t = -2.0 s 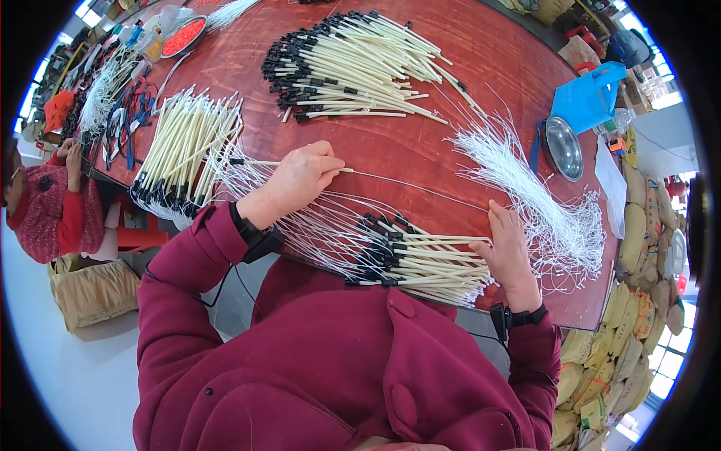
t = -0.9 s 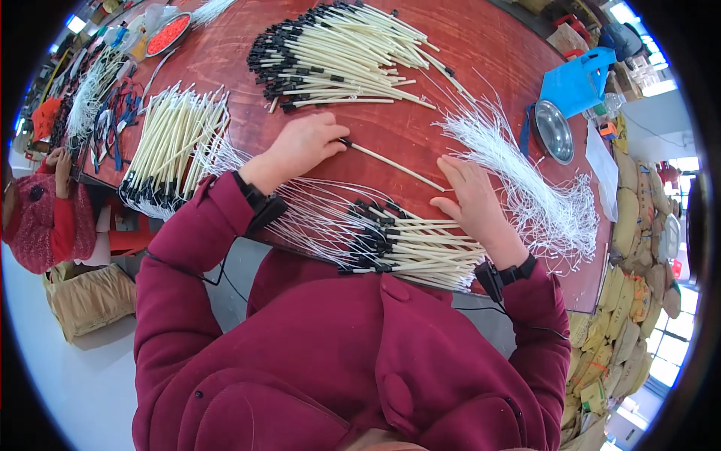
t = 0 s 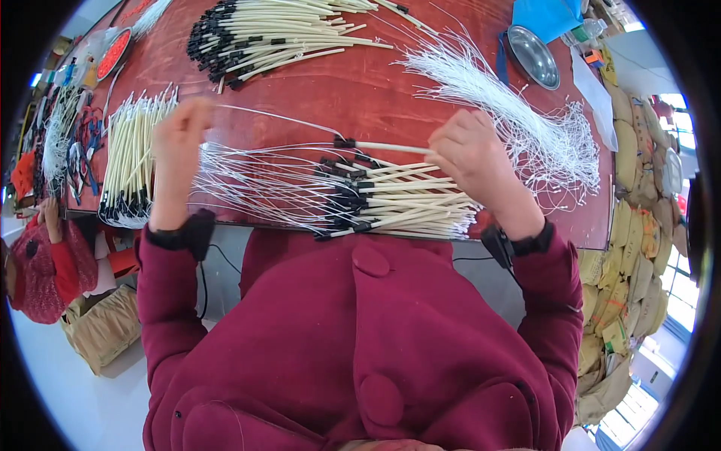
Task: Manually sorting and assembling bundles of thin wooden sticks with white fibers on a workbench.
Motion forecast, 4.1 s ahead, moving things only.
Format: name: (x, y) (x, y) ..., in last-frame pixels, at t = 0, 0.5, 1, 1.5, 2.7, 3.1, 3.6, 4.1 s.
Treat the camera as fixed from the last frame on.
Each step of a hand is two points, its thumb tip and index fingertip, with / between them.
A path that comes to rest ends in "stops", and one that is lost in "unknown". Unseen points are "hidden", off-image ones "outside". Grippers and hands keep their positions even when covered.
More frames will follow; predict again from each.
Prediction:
cream stick with black tip: (390, 147) (416, 166) (417, 169) (417, 169) hidden hidden hidden hidden
thin white string: (282, 117) (272, 150) hidden hidden hidden hidden hidden hidden
thin white string: hidden hidden hidden (451, 107) (392, 121) stops
left hand: (205, 110)/(212, 108) (154, 161)/(148, 156) (388, 112)/(389, 100) (417, 112)/(416, 108) (317, 121)/(319, 110) (319, 116)/(318, 104) (322, 16)/(325, 13) (327, 29)/(337, 24)
right hand: (428, 161)/(438, 156) (439, 218)/(442, 186) (445, 192)/(453, 157) (451, 181)/(458, 153) (454, 165)/(464, 126) stops

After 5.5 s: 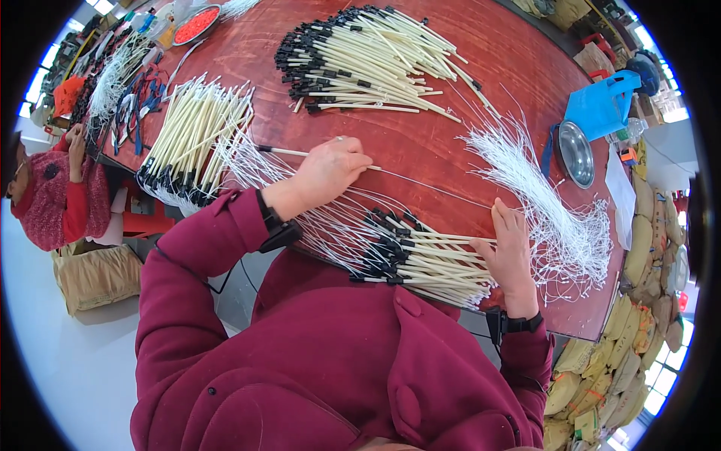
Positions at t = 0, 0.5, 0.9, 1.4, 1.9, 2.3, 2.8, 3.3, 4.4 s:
cream stick with black tip: (318, 157) (402, 181) (409, 181) (425, 192) (417, 220) (447, 237) stops
thin white string: (436, 188) (469, 197) (463, 199) (408, 193) (338, 186) (303, 176) (318, 181) hidden hidden
left hand: (362, 169)/(371, 164) (432, 212)/(435, 199) (357, 168)/(354, 151) (379, 185)/(376, 171) (300, 196)/(306, 184) (202, 161)/(203, 162) (211, 164)/(211, 160) (461, 181)/(462, 168) (379, 169)/(381, 163)
right hand: (474, 243)/(498, 206) (461, 234)/(483, 192) (455, 218)/(463, 174) (449, 215)/(454, 195) (455, 237)/(458, 228) (464, 284)/(465, 274) (462, 288)/(473, 260) (473, 264)/(488, 234) (467, 259)/(488, 223)

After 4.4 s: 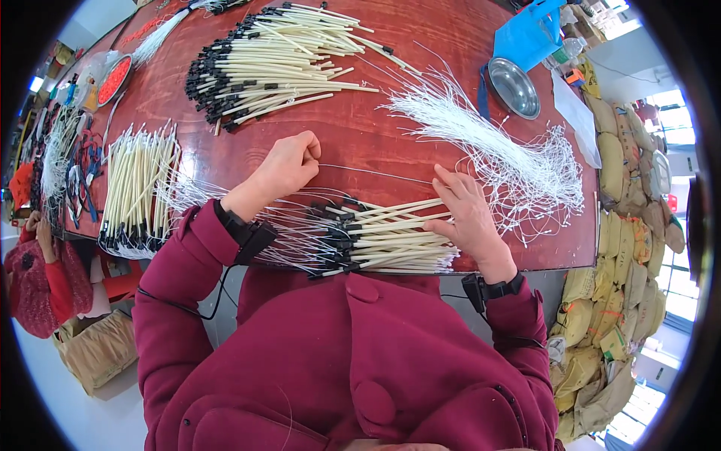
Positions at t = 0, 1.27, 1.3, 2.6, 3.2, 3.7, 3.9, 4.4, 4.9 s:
cream stick with black tip: hidden hidden hidden hidden (243, 174) (247, 173) (256, 170) (335, 163) (345, 160)
thin white string: (376, 173) (385, 171) (384, 171) (393, 170) (374, 169) (375, 169) (381, 169) (424, 167) (410, 164)
left hand: (312, 164)/(312, 157) (315, 164)/(314, 153) (315, 164)/(314, 153) (353, 125)/(350, 122) (287, 172)/(289, 166) (292, 174)/(294, 169) (303, 171)/(305, 168) (375, 174)/(378, 159) (285, 165)/(280, 154)
right hand: (427, 225)/(438, 182) (435, 219)/(442, 174) (434, 219)/(441, 174) (437, 208)/(443, 173) (434, 211)/(440, 172) (430, 216)/(441, 173) (430, 214)/(439, 172) (418, 210)/(433, 154) (398, 185)/(389, 145)

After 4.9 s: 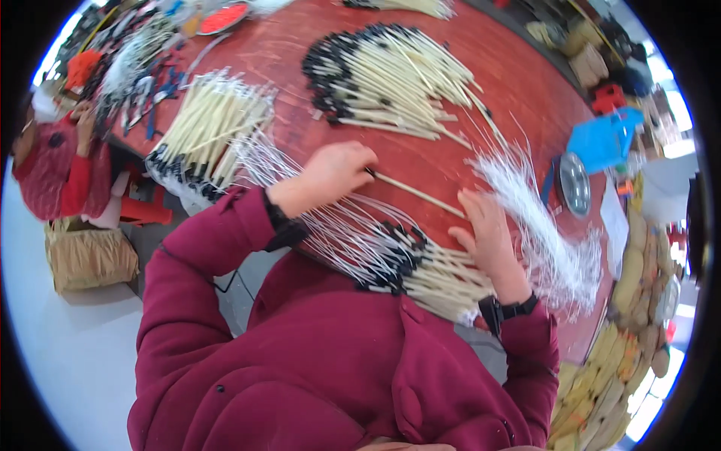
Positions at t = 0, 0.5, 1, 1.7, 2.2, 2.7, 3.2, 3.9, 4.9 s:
cream stick with black tip: (418, 193) (420, 194) (417, 196) (460, 221) (455, 255) (454, 251) (460, 255) (460, 255) hidden
thin white string: (467, 219) hidden hidden (337, 137) (318, 182) (331, 182) hidden hidden hidden
thin white string: hidden hidden hidden hidden hidden hidden hidden (483, 225) (445, 211)
left hand: (367, 174)/(367, 162) (378, 178)/(378, 173) (382, 178)/(379, 170) (218, 88)/(216, 88) (198, 114)/(194, 115) (260, 129)/(252, 117) (467, 212)/(469, 203) (427, 197)/(429, 192) (388, 178)/(382, 166)
right hand: (456, 233)/(464, 196) (451, 223)/(451, 205) (452, 215)/(455, 213) (491, 247)/(493, 244) (484, 276)/(486, 275) (475, 280)/(484, 271) (485, 274)/(493, 265) (495, 267)/(507, 251) (473, 270)/(496, 236)

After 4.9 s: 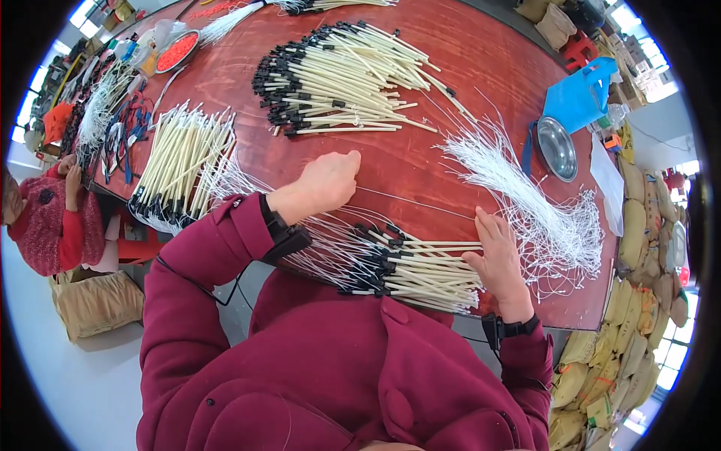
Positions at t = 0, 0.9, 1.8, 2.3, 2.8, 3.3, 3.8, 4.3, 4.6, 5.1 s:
cream stick with black tip: (394, 117) (313, 150) (288, 183) (403, 194) (404, 196) (419, 205) (436, 228) hidden hidden hidden
thin white string: (417, 202) (411, 198) (411, 198) (348, 181) (457, 217) (330, 163) (300, 178) (300, 178) (310, 187) (304, 178)
left hand: (357, 178)/(349, 167) (346, 157)/(352, 151) (318, 186)/(325, 178) (433, 229)/(440, 220) (349, 180)/(337, 176) (249, 126)/(246, 127) (398, 236)/(406, 175) (406, 304)/(434, 258) (401, 301)/(416, 272) (408, 298)/(416, 283)
right hand: (461, 255)/(480, 216) (458, 256)/(479, 217) (458, 256)/(480, 216) (445, 249)/(461, 199) (444, 226)/(451, 196) (460, 213)/(462, 212) (484, 232)/(490, 211) (499, 249)/(508, 213) (482, 251)/(501, 221) (504, 250)/(538, 220)

